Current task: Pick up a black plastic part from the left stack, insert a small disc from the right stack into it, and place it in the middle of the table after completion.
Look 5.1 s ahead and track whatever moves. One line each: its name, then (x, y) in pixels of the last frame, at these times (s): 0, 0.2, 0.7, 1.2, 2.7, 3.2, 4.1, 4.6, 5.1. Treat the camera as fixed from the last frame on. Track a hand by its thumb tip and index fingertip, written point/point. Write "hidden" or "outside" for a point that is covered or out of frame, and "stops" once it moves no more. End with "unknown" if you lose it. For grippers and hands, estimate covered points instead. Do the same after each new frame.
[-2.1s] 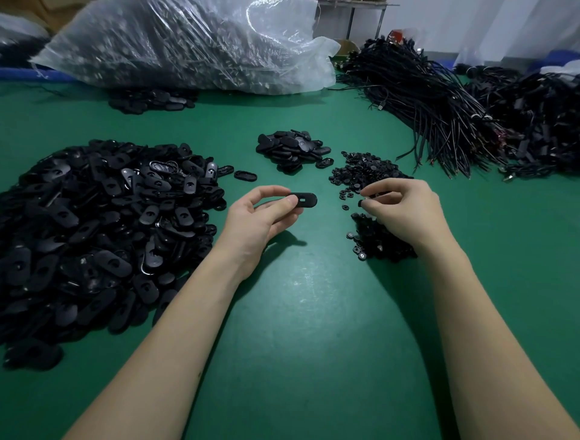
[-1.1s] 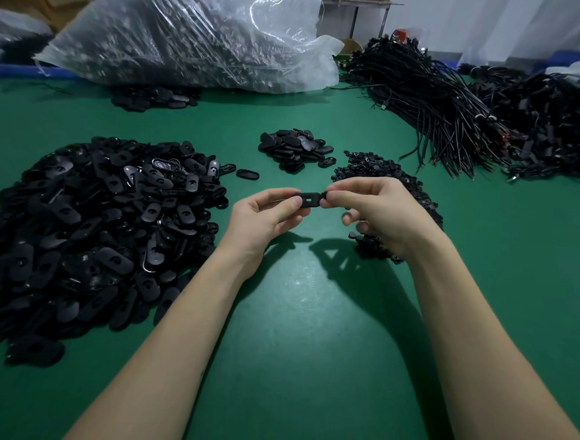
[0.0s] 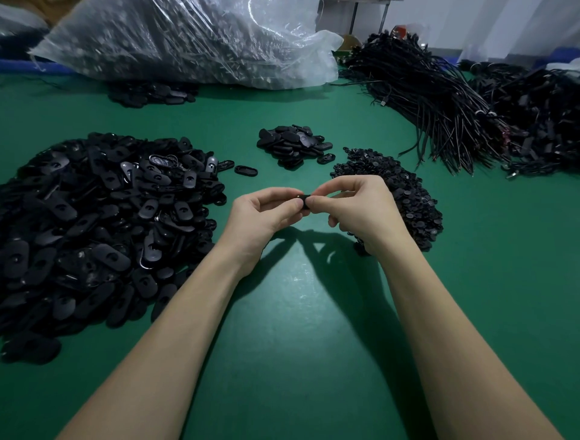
black oval plastic part: (304, 201) (305, 203) (303, 202) (304, 206) (307, 150) hidden hidden hidden hidden
black oval plastic part: hidden hidden hidden hidden hidden hidden (219, 189) (225, 181) (304, 198)
left hand: (300, 205)/(302, 196) (298, 206)/(301, 199) (298, 207)/(301, 200) (301, 211)/(303, 204) (286, 192)/(289, 194) (288, 197)/(296, 196) (274, 200)/(282, 183) (280, 210)/(292, 192) (294, 192)/(298, 195)
right hand: (307, 198)/(314, 198) (305, 203)/(314, 198) (311, 210)/(310, 203) (312, 215)/(315, 209) (310, 157)/(307, 153) (256, 182)/(261, 193) (221, 183)/(224, 187) (228, 178)/(230, 182) (308, 207)/(301, 195)

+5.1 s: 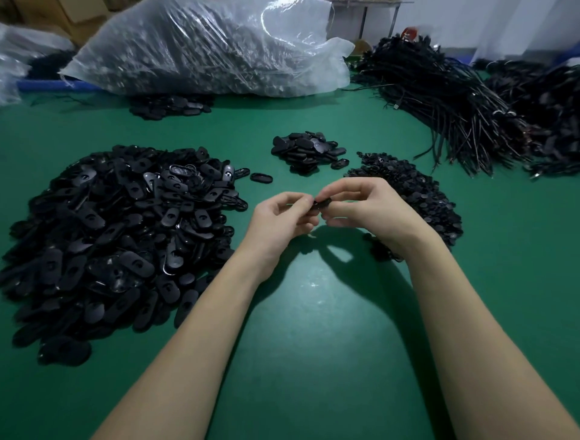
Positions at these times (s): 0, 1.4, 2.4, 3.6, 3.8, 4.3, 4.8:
small black disc: hidden (344, 199) (331, 203) hidden hidden hidden hidden
left hand: (309, 198)/(313, 201) (313, 213)/(313, 200) (315, 212)/(316, 198) (314, 216)/(318, 203) (315, 214)/(313, 202) stops
right hand: (324, 213)/(316, 201) (345, 202)/(344, 199) (332, 206)/(333, 200) (320, 206)/(333, 201) (315, 209)/(320, 207) (321, 209)/(324, 207) (320, 211)/(324, 210)

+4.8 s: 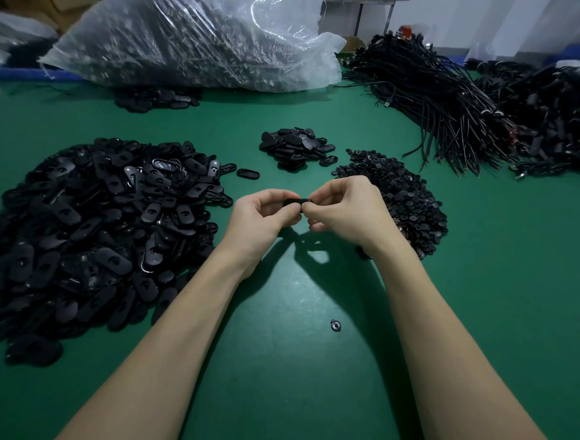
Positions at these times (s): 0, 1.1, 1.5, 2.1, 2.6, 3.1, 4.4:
black oval plastic part: (297, 202) (298, 198) (295, 187) (290, 153) hidden hidden hidden
left hand: (298, 208)/(299, 199) (285, 196)/(288, 188) (284, 197)/(292, 190) (286, 197)/(292, 194) (288, 202)/(295, 199) (279, 202)/(289, 194) (290, 196)/(291, 195)
right hand: (305, 208)/(310, 207) (303, 205)/(300, 192) (301, 199)/(302, 190) (299, 153)/(296, 148) (247, 182)/(247, 185) (235, 195)/(233, 185) (312, 199)/(299, 194)

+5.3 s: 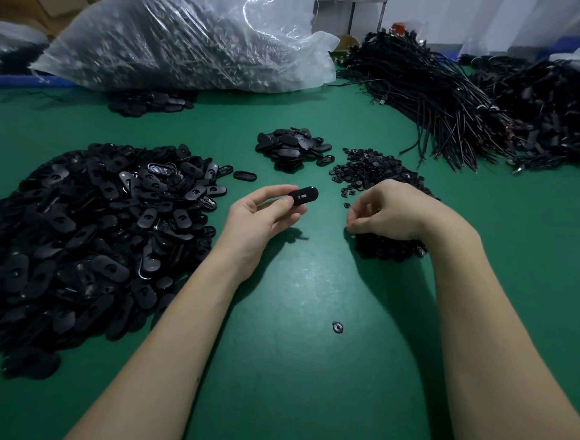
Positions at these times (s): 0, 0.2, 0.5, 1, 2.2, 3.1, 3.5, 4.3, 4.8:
black oval plastic part: (304, 195) (305, 196) (304, 195) (301, 197) (295, 199) (294, 204) (295, 200) hidden hidden
small black disc: (349, 230) (326, 192) (315, 193) hidden hidden hidden hidden hidden hidden
right hand: (345, 227)/(350, 228) (330, 193)/(330, 194) (319, 196)/(317, 195) (314, 193)/(312, 191) (298, 202)/(306, 200) (304, 208)/(307, 207) (301, 207)/(295, 195) (301, 163)/(298, 165) (253, 183)/(251, 197)

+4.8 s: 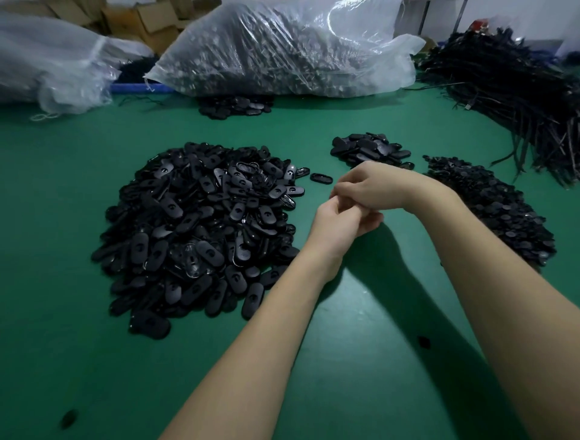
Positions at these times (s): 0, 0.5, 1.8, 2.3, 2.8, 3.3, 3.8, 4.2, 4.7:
black oval plastic part: (277, 191) hidden (385, 208) (384, 206) (387, 207) (386, 208) (386, 209) (382, 211) (379, 210)
small black disc: hidden hidden (446, 237) (422, 203) (405, 205) (391, 205) hidden hidden hidden
left hand: (367, 209)/(375, 203) (338, 215)/(341, 210) (373, 214)/(379, 204) (374, 215)/(379, 204) (374, 216)/(380, 204) (378, 217)/(381, 203) (377, 218)/(381, 204) (374, 217)/(382, 208) (379, 219)/(382, 211)
right hand: (334, 186)/(329, 199) (295, 198)/(290, 193) (442, 236)/(449, 234) (420, 208)/(422, 207) (406, 207)/(406, 204) (391, 204)/(400, 202) (388, 204)/(398, 204) (387, 210)/(393, 210) (388, 215)/(391, 214)

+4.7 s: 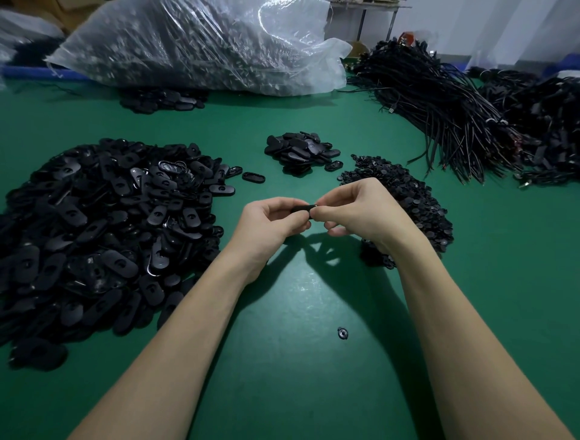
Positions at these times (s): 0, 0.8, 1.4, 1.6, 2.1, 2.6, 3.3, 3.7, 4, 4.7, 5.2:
black oval plastic part: (304, 209) (311, 181) (305, 146) stops
black oval plastic part: (222, 190) (222, 190) (222, 190) (222, 190) (222, 190) (235, 190) (310, 206) stops
small black disc: hidden hidden hidden hidden hidden hidden hidden hidden hidden (351, 231) (341, 211)
left hand: (306, 217)/(307, 209) (295, 199)/(292, 199) (298, 203)/(300, 204) (300, 203)/(301, 205) (299, 208)/(303, 203) (293, 210)/(295, 196) (308, 207)/(311, 199) (308, 211)/(308, 195) (303, 205)/(307, 197) (299, 209)/(305, 198) (302, 210)/(305, 200)
right hand: (313, 213)/(317, 211) (321, 183)/(321, 179) (320, 152)/(312, 149) (307, 178)/(302, 174) (248, 193)/(243, 196) (236, 188)/(231, 189) (312, 215)/(317, 231) (364, 217)/(364, 217) (352, 240)/(368, 240) (348, 238)/(346, 226) (343, 212)/(342, 212)

